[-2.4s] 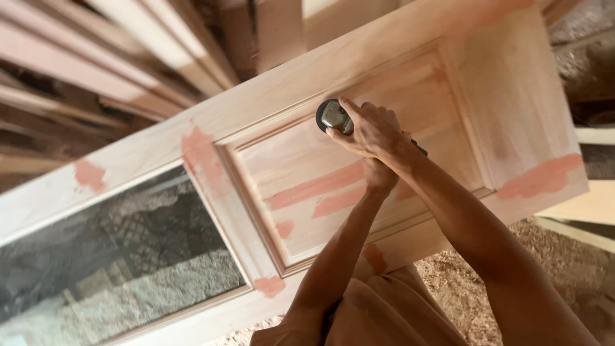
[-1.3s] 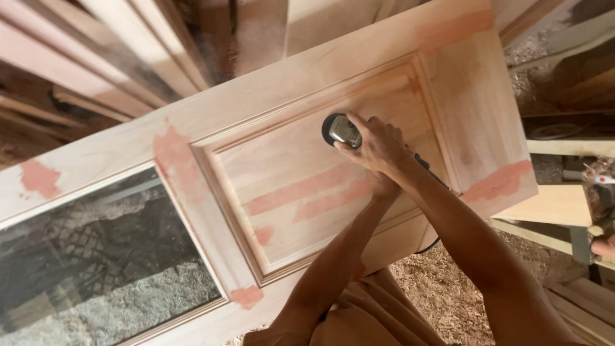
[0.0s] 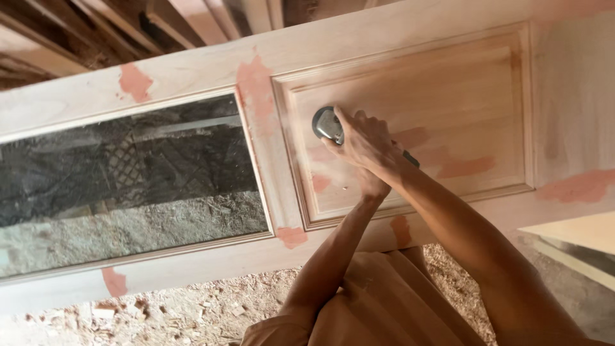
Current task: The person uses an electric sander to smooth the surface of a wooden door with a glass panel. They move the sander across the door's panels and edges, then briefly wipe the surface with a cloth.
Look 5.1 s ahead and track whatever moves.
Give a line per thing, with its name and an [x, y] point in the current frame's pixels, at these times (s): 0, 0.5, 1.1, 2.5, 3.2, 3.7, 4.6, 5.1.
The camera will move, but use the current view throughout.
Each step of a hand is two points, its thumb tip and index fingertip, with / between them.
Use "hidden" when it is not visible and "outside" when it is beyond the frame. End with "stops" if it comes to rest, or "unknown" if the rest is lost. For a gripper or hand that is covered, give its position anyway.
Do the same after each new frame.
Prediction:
electric disc sander: [331, 126] [350, 129] [502, 101] [328, 151] [472, 122] [513, 116] [342, 154] [347, 161]
left hand: [399, 149]/[388, 139] [423, 147]/[411, 136] [554, 146]/[541, 134] [395, 171]/[386, 164] [524, 165]/[517, 156] [554, 163]/[540, 154] [405, 180]/[393, 168] [414, 182]/[406, 174]
right hand: [328, 142]/[340, 107] [347, 145]/[355, 109] [500, 116]/[524, 85] [324, 168]/[334, 136] [469, 139]/[493, 109] [507, 131]/[537, 101] [339, 170]/[350, 136] [344, 179]/[355, 145]

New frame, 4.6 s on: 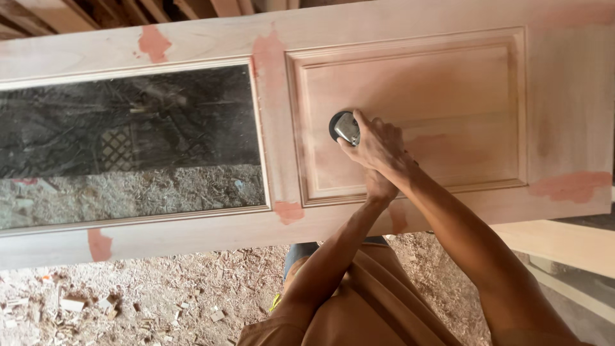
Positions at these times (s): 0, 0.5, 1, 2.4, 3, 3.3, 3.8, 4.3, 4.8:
electric disc sander: [347, 129] [352, 135] [440, 128] [377, 137] [341, 152] [399, 146] [482, 138] [500, 149] [399, 146]
left hand: [406, 161]/[395, 149] [415, 161]/[407, 154] [494, 170]/[486, 164] [431, 173]/[424, 167] [405, 177]/[399, 171] [457, 181]/[450, 175] [532, 182]/[524, 176] [539, 194]/[529, 187] [448, 183]/[441, 176]
right hand: [343, 142]/[357, 110] [347, 150]/[361, 117] [436, 139]/[458, 113] [371, 151]/[389, 120] [337, 169]/[348, 135] [395, 160]/[413, 130] [481, 152]/[503, 129] [495, 160]/[521, 135] [393, 161]/[414, 133]

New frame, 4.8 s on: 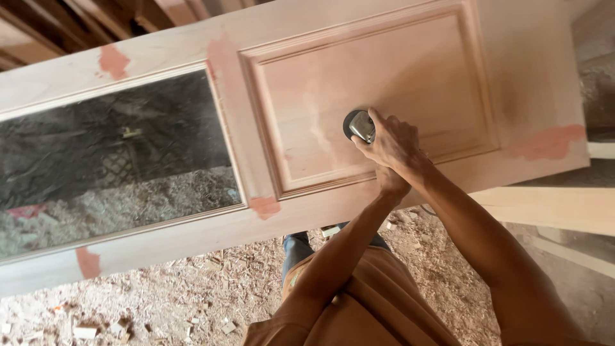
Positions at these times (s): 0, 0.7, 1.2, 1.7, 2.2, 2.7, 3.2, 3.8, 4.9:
electric disc sander: [362, 126] [310, 148] [392, 128] [471, 118] [434, 133] [318, 157] [297, 171] [387, 149] [377, 151]
left hand: [417, 156]/[410, 151] [371, 163]/[366, 158] [449, 158]/[442, 153] [516, 158]/[506, 153] [480, 170]/[471, 165] [370, 167]/[362, 162] [336, 159]/[329, 156] [451, 172]/[444, 167] [437, 181]/[430, 175]
right hand: [356, 141]/[373, 110] [304, 165]/[310, 132] [386, 142]/[402, 108] [462, 130]/[489, 101] [427, 147]/[448, 118] [311, 176]/[318, 146] [291, 197]/[290, 164] [382, 164]/[392, 131] [376, 165]/[388, 132]

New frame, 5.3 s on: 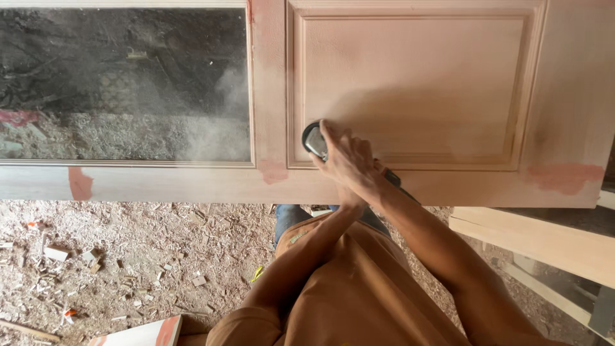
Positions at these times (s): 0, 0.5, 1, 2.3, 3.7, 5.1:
electric disc sander: [317, 140] [392, 126] [510, 126] [430, 104] [263, 124] [269, 116]
left hand: [381, 174]/[377, 168] [446, 174]/[442, 168] [536, 177]/[530, 170] [453, 152]/[448, 146] [327, 113]/[323, 110] outside
right hand: [315, 156]/[326, 121] [386, 139]/[405, 109] [497, 135]/[529, 117] [417, 113]/[444, 90] [263, 145]/[252, 113] [276, 133]/[260, 98]

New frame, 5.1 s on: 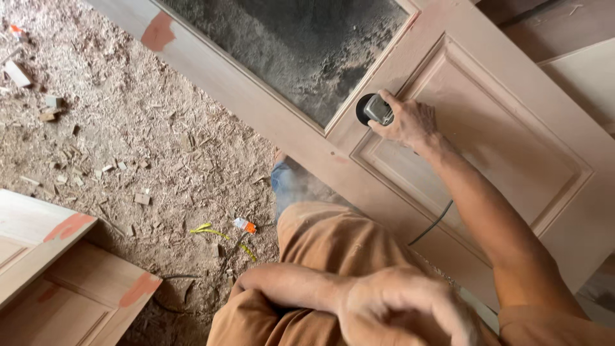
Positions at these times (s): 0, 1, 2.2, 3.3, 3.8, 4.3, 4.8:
electric disc sander: [378, 110] [367, 115] [445, 3] [377, 120] [439, 45] [443, 19] [375, 107]
left hand: [415, 338]/[447, 341] [412, 141]/[413, 135] [477, 46]/[473, 43] unknown
right hand: [373, 127]/[381, 91] [366, 127]/[369, 92] [436, 16]/outside [368, 138]/[372, 103] [426, 59]/[443, 28] [432, 34]/[451, 8] [367, 121]/[388, 102]

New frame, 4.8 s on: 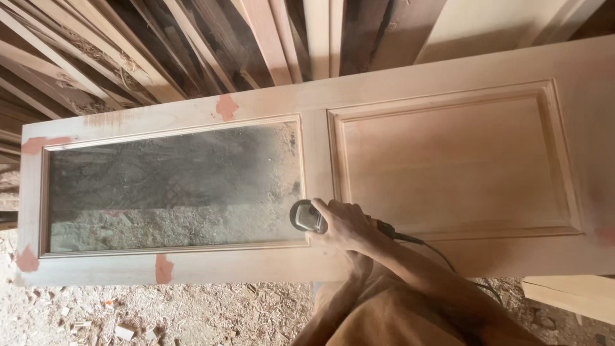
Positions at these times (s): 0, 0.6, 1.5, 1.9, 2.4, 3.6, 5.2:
electric disc sander: [309, 217] [463, 185] [296, 89] [398, 66] [392, 65] [498, 69] [556, 60]
right hand: [310, 234]/[317, 204] [454, 200]/[468, 173] [292, 99]/[303, 74] [390, 73]/[406, 55] [381, 72]/[401, 55] [479, 70]/[508, 54] [547, 73]/[565, 49]

